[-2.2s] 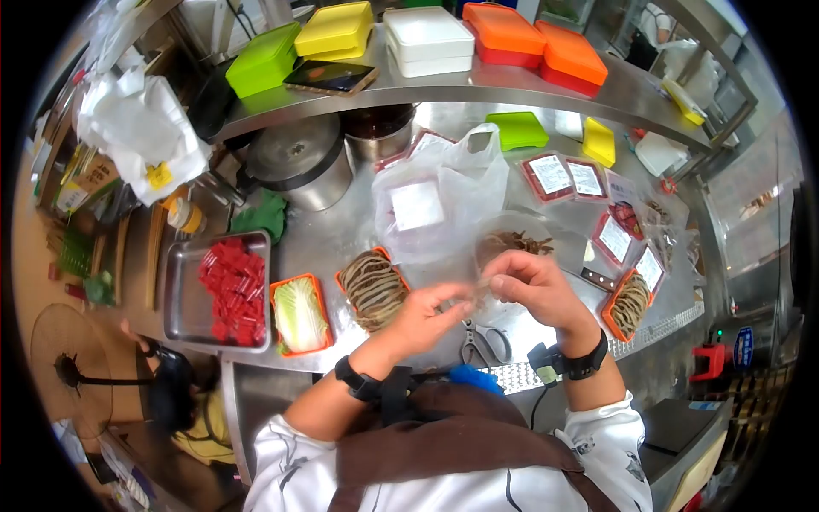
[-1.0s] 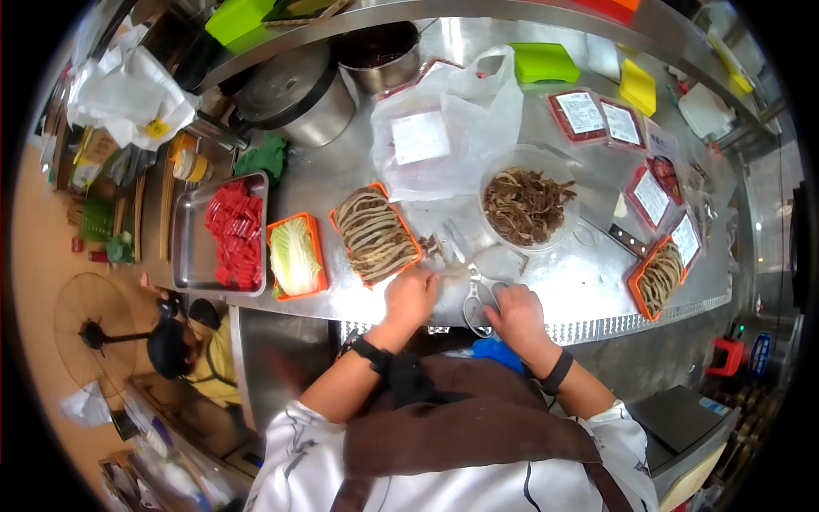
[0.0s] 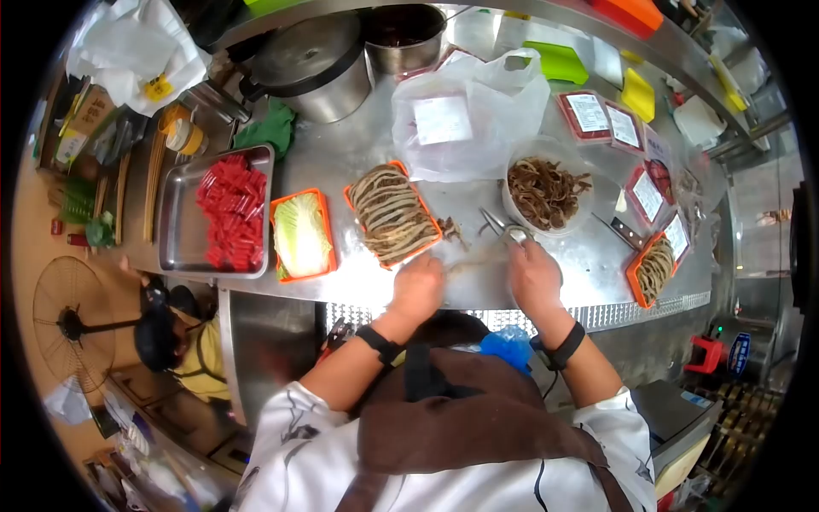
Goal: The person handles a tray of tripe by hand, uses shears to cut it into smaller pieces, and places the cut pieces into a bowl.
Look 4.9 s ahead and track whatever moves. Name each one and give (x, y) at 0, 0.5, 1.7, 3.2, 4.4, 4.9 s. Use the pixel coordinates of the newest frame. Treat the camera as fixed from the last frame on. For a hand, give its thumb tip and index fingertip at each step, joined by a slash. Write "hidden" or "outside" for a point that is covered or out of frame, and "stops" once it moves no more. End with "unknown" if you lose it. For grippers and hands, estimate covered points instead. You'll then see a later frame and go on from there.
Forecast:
long strip of tripe: (471, 265) (427, 262) (419, 247) (427, 231) (412, 218) (414, 219)
left hand: (442, 273)/(437, 268) (396, 278)/(394, 274) (400, 262)/(398, 258) (405, 241)/(408, 236) (391, 237)/(391, 234) (396, 242)/(396, 239)
right hand: (516, 261)/(516, 242) (464, 252)/(460, 243) (438, 235)/(438, 230) (426, 256)/(430, 239) (406, 231)/(408, 230) (410, 232)/(414, 237)

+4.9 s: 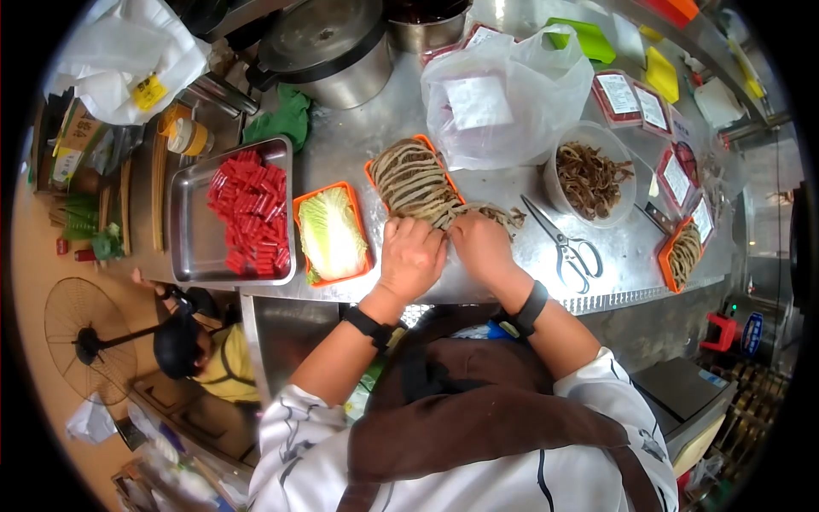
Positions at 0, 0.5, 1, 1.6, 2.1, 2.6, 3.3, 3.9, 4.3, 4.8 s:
metal kitchen shears: (563, 242) (563, 242) (563, 242) (563, 242) (563, 242) (563, 242) (574, 242) (571, 273) (553, 263) (548, 257)
long strip of tripe: (458, 212) (460, 213) (461, 215) (459, 218) (458, 216) (462, 213) (478, 207) stops
left hand: (440, 238)/(441, 235) (448, 236)/(456, 221) (447, 231)/(453, 225) (447, 234)/(452, 223) (443, 236)/(450, 224) (450, 232)/(455, 216) (463, 215)/(463, 203) stops
right hand: (454, 225)/(457, 231) (458, 224)/(468, 216) (464, 224)/(461, 217) (469, 228)/(463, 215) (474, 233)/(462, 216) (475, 236)/(466, 225) (581, 270)/(587, 248) (537, 283)/(527, 280) (516, 274)/(515, 287) (506, 270)/(510, 279)

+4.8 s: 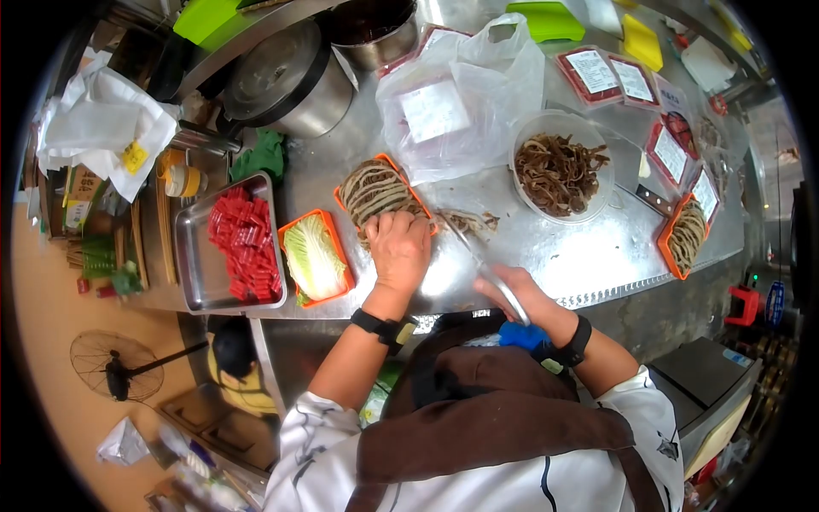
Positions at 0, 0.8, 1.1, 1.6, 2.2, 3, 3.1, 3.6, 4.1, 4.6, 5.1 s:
metal kitchen shears: (488, 271) (496, 286) (491, 285) (495, 280) (488, 286) (488, 271) (489, 269) (475, 274) (475, 278) stops
left hand: (427, 225)/(425, 217) (408, 256)/(408, 250) (401, 255)/(400, 253) (403, 252)/(400, 249) (423, 238)/(419, 230) (422, 236)/(418, 236) (422, 236)/(418, 236) (421, 238)/(419, 236) stops
right hand: (472, 280)/(483, 287) (488, 304)/(494, 287) (479, 298)/(487, 289) (487, 294)/(493, 296) (481, 297)/(485, 298) (489, 281)/(480, 289) (491, 279)/(482, 288) (467, 288)/(477, 291) (465, 292)/(479, 284) (462, 292)/(486, 286) (459, 297)/(487, 287)

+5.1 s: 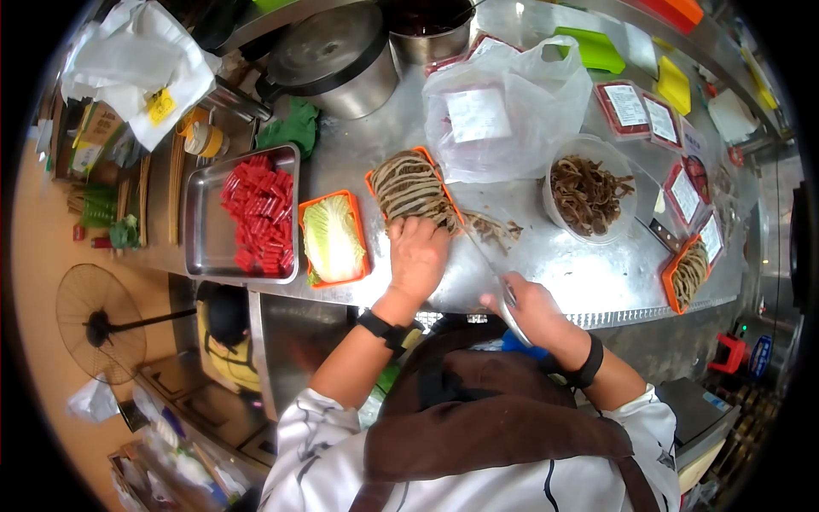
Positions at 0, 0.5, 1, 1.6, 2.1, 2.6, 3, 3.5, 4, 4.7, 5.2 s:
metal kitchen shears: (500, 284) (497, 278) (485, 262) (483, 307) (494, 315) (508, 311) (541, 264) (513, 253) (513, 253) (513, 253) (536, 260)
left hand: (444, 237)/(444, 235) (442, 236)/(442, 238) (443, 237)/(443, 233) (410, 268)/(397, 260) (412, 250)/(408, 248) (412, 254)/(402, 252) (430, 246)/(424, 246) (422, 249)/(418, 248) (415, 238)/(409, 241) (409, 244)/(404, 243) (424, 256)/(420, 247)
right hand: (481, 297)/(506, 292) (482, 293)/(509, 291) (481, 264)/(492, 291) (499, 312)/(510, 311) (504, 321)/(515, 312) (514, 318)/(527, 301) (550, 284)/(560, 259) (460, 258)/(451, 244) (437, 237)/(437, 231) (436, 229)/(439, 226) (548, 276)/(558, 257)

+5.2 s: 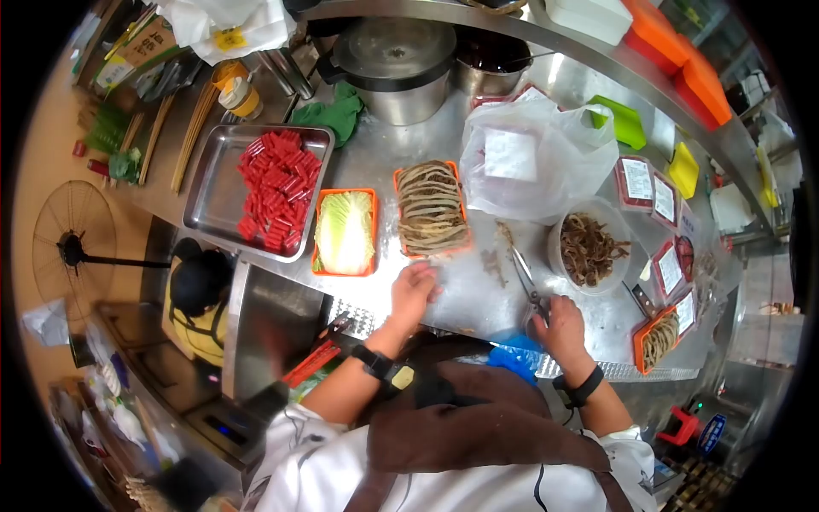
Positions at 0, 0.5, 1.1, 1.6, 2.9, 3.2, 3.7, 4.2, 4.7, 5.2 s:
metal kitchen shears: (534, 296) (537, 297) (555, 304) (496, 316) (520, 263) (509, 258) (512, 262) (506, 233) (494, 230) (497, 248)
left hand: (430, 271)/(427, 261) (449, 271)/(451, 264) (428, 266)/(430, 260) (417, 262)/(419, 254) (411, 257)/(411, 243) (408, 255)/(404, 245) (407, 256)/(403, 247) (402, 260)/(398, 241) (407, 257)/(402, 235) (399, 254)/(392, 233)
right hand: (536, 314)/(549, 299) (535, 309)/(547, 287) (538, 323)/(547, 303) (473, 322)/(467, 334) (496, 280)/(489, 292) (475, 285)/(490, 284) (479, 281)/(489, 290) (472, 246)/(479, 255) (465, 241)/(472, 249) (478, 269)/(487, 271)

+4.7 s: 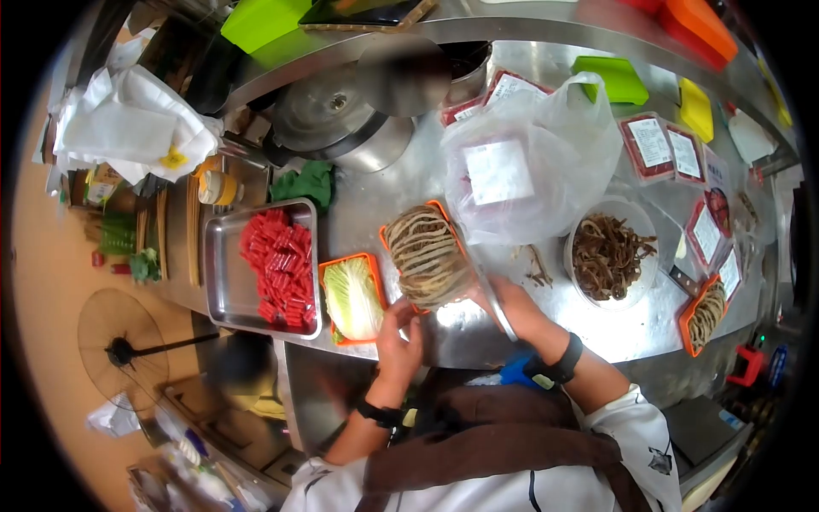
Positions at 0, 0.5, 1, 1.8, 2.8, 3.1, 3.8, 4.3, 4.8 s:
metal kitchen shears: (488, 287) (504, 302) (447, 339) (434, 339) (479, 357) (480, 352) (484, 368) (507, 327) (507, 311)
left hand: (415, 315)/(405, 296) (409, 310)/(396, 291) (413, 315)/(406, 299) (414, 298)/(404, 289) (421, 313)/(422, 307) (414, 300)/(412, 287) (408, 284)/(407, 278) (431, 314)/(424, 313) (432, 302)/(426, 304)
right hand: (467, 289)/(483, 284) (487, 316)/(501, 307) (438, 362)/(448, 343) (411, 347)/(441, 353) (467, 377)/(484, 356) (467, 372)/(487, 356) (472, 388)/(487, 362) (516, 350)/(517, 316) (519, 334)/(516, 301)

